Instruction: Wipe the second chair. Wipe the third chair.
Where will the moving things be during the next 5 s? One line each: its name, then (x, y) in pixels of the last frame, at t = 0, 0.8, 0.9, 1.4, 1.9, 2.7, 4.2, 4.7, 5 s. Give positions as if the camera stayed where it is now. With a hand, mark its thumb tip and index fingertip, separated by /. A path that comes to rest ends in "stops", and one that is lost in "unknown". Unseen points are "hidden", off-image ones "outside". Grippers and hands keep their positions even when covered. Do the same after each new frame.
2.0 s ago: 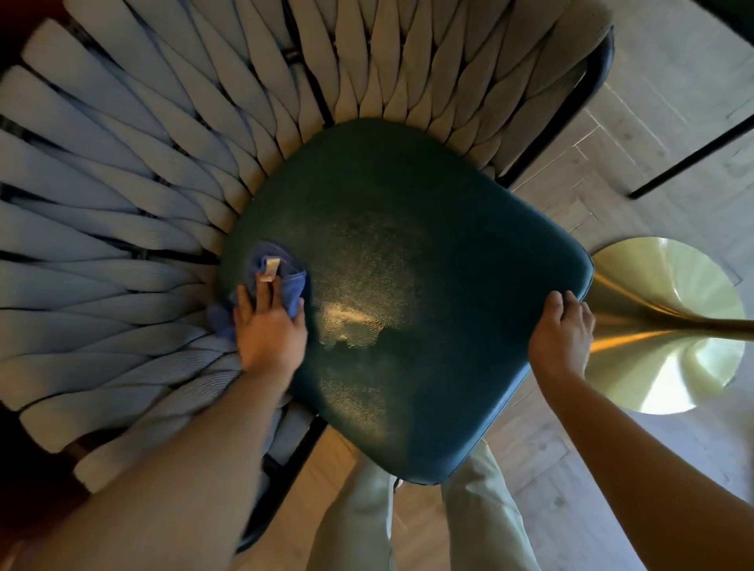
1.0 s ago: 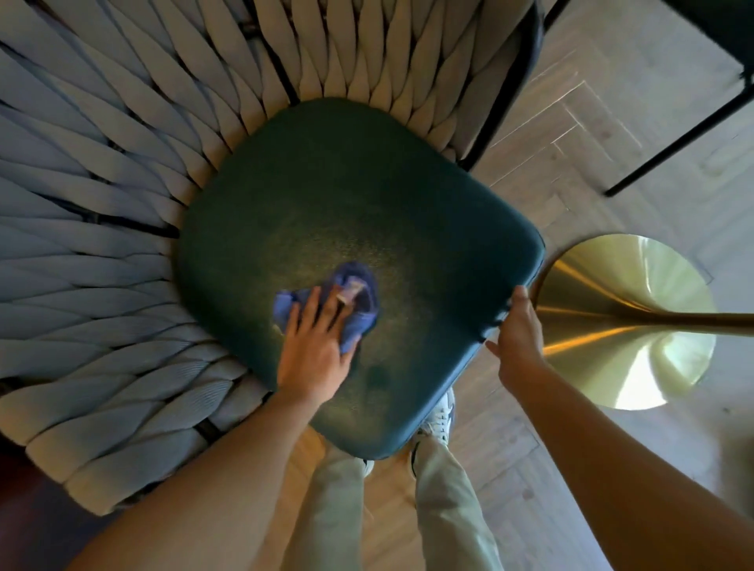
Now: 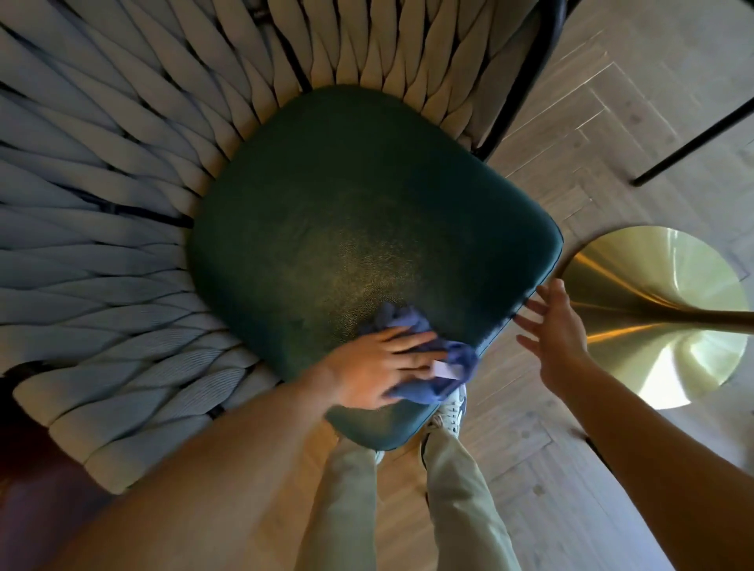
blue cleaning rag: (421, 357) (414, 394) (455, 400) (352, 509) outside outside outside outside outside
left hand: (405, 391)/(438, 362) (460, 422)/(436, 392) (492, 421)/(471, 400) (322, 528)/(350, 445) outside outside unknown
right hand: (558, 281)/(529, 286) (555, 294)/(533, 296) (562, 306)/(539, 308) (648, 430)/(591, 404) (248, 453)/(265, 385) outside outside outside outside

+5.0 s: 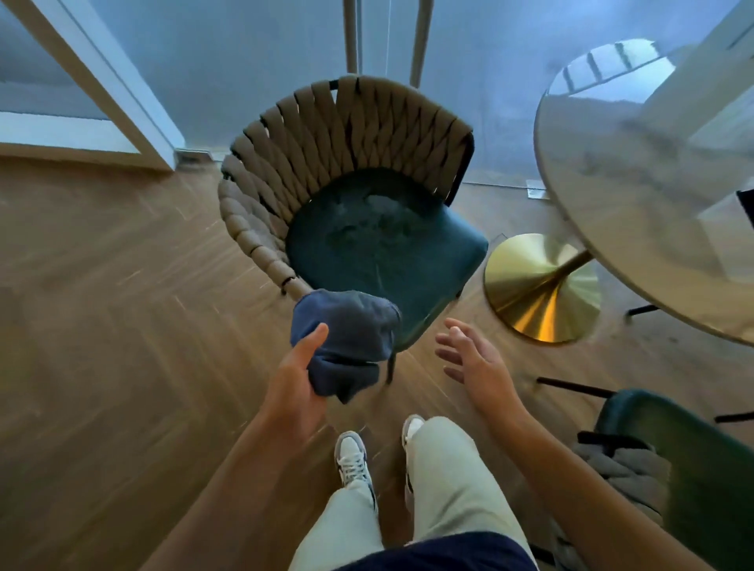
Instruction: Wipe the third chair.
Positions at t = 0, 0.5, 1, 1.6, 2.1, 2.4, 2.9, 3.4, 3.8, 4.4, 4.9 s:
blue cleaning rag: (345, 338) (369, 217) (315, 222) (305, 241) (338, 215) (340, 205) (348, 201) (357, 203) (391, 208) (314, 256) (347, 244)
left hand: (326, 322)/(345, 331) (357, 197)/(366, 217) (310, 202)/(314, 221) (329, 227)/(307, 233) (360, 226)/(348, 215) (370, 200)/(350, 194) (378, 197)/(358, 192) (385, 196)/(364, 193) (397, 228)/(403, 214) (341, 259)/(323, 253) (368, 256)/(358, 246)
right hand: (456, 327)/(441, 318) (464, 189)/(455, 193) (453, 179)/(451, 185) (434, 196)/(438, 195) (435, 194)/(437, 197) (434, 194)/(438, 196) (434, 193)/(437, 197) (440, 186)/(439, 194) (438, 189)/(438, 193) (451, 209)/(453, 214) (451, 210)/(453, 213)

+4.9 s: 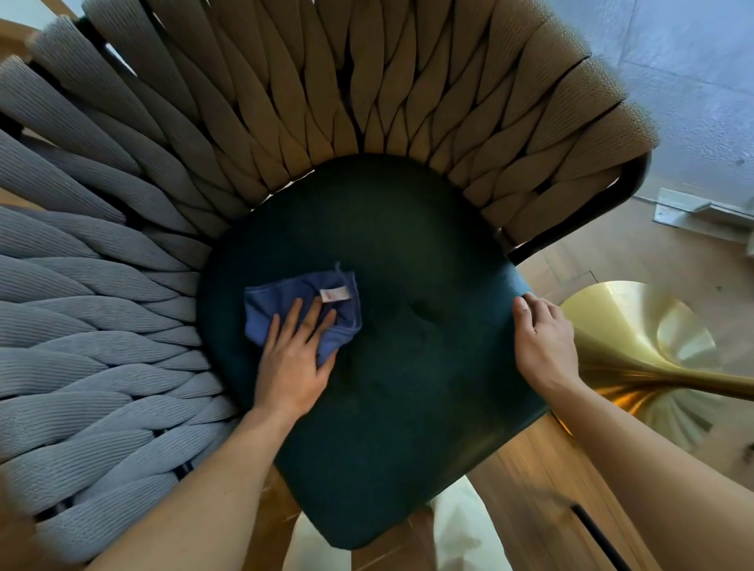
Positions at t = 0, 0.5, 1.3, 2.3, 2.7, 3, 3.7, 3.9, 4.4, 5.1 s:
blue cleaning rag: (303, 311) (355, 323) (399, 273) (249, 362) (348, 364) (291, 370) (478, 364) (390, 390) (436, 401) (373, 449)
left hand: (334, 347)/(327, 313) (374, 366)/(372, 328) (459, 282)/(429, 252) (298, 373)/(270, 345) (381, 403)/(370, 362) (353, 363)/(321, 345) (509, 422)/(501, 375) (405, 434)/(406, 390) (426, 460)/(446, 423) (436, 467)/(404, 423)
right hand: (522, 298)/(525, 291) (526, 297)/(524, 292) (553, 290)/(543, 285) (521, 374)/(535, 359) (525, 371)/(531, 357) (529, 379)/(533, 360) (593, 401)/(601, 381) (593, 401)/(599, 382) (569, 420)/(581, 395) (565, 493)/(574, 467)

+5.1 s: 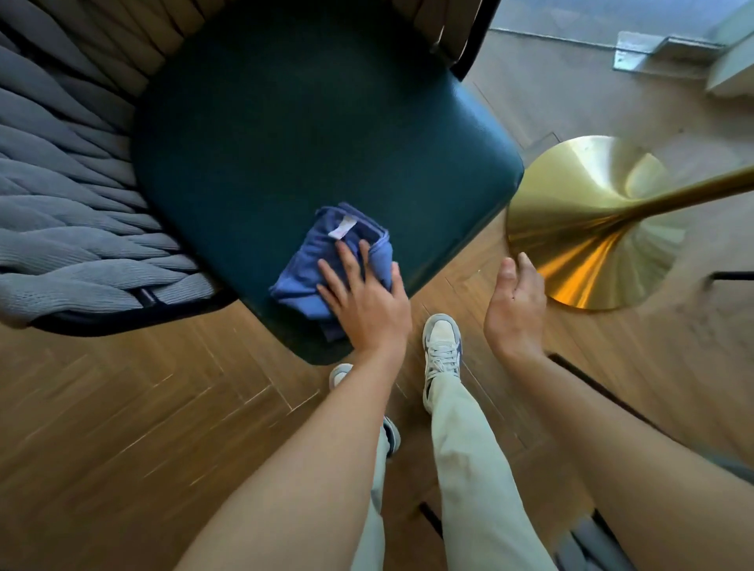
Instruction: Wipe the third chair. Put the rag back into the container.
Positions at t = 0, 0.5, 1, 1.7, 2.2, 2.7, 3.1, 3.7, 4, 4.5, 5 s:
blue cleaning rag: (333, 266) (402, 281) (328, 342) (210, 385) hidden hidden hidden hidden hidden hidden hidden
left hand: (393, 266)/(362, 246) (413, 334)/(404, 320) (344, 386)/(331, 382) (215, 345)/(240, 348) unknown
right hand: (512, 259)/(525, 250) (534, 275)/(539, 268) (492, 278)/(494, 271) (453, 327)/(440, 323) unknown

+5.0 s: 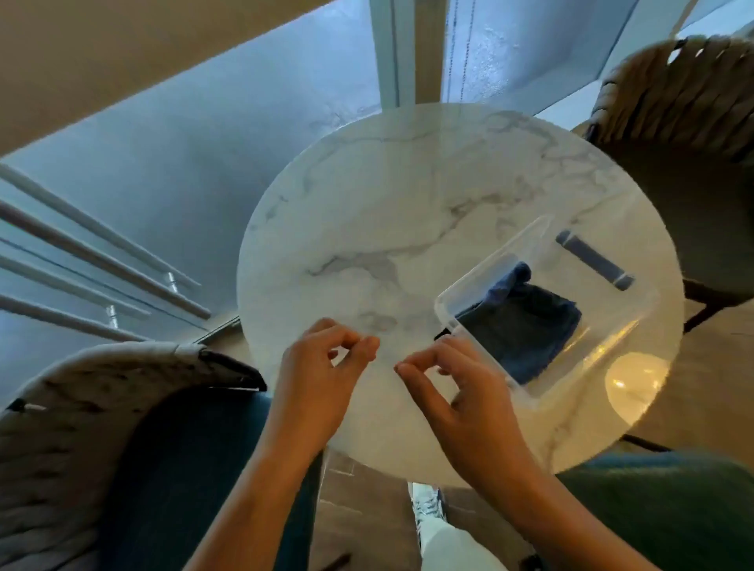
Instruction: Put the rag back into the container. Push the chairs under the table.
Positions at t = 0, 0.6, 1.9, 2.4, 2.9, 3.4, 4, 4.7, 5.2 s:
green-seated chair with woven grey back: (194, 489) (194, 489) (194, 489) (194, 489) (194, 489) (206, 500) (224, 488) (257, 450) (282, 419)
left hand: (376, 334)/(376, 351) outside outside outside outside outside/(8, 420) (30, 420)/(45, 407) (38, 437)/(40, 429) (55, 447)/(53, 441)
right hand: (399, 370)/(399, 372) outside outside outside outside outside outside outside outside

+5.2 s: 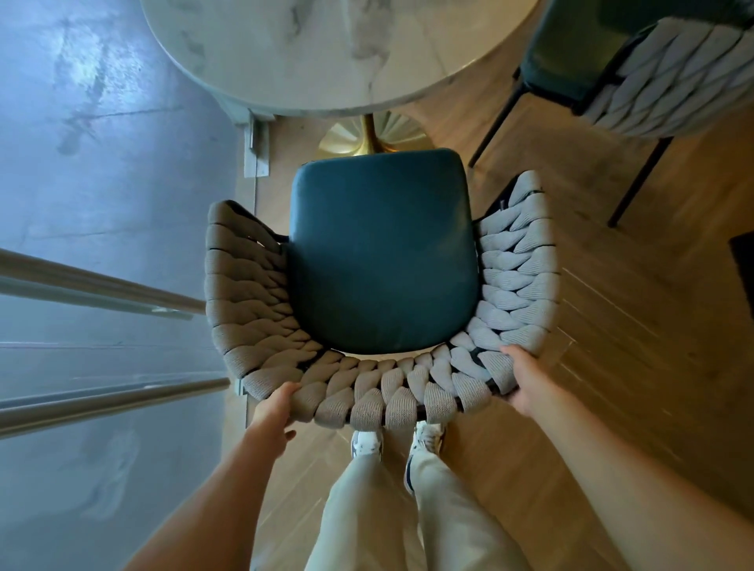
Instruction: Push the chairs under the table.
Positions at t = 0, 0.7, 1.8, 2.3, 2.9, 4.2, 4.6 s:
green-seated chair with woven grey back: (382, 254) (385, 246) (372, 230) stops
left hand: (300, 384)/(290, 395) (310, 370)/(302, 382) (443, 325)/(438, 345) outside outside outside outside
right hand: (495, 346)/(492, 351) (501, 328)/(502, 332) (606, 375)/(594, 373) outside outside outside outside

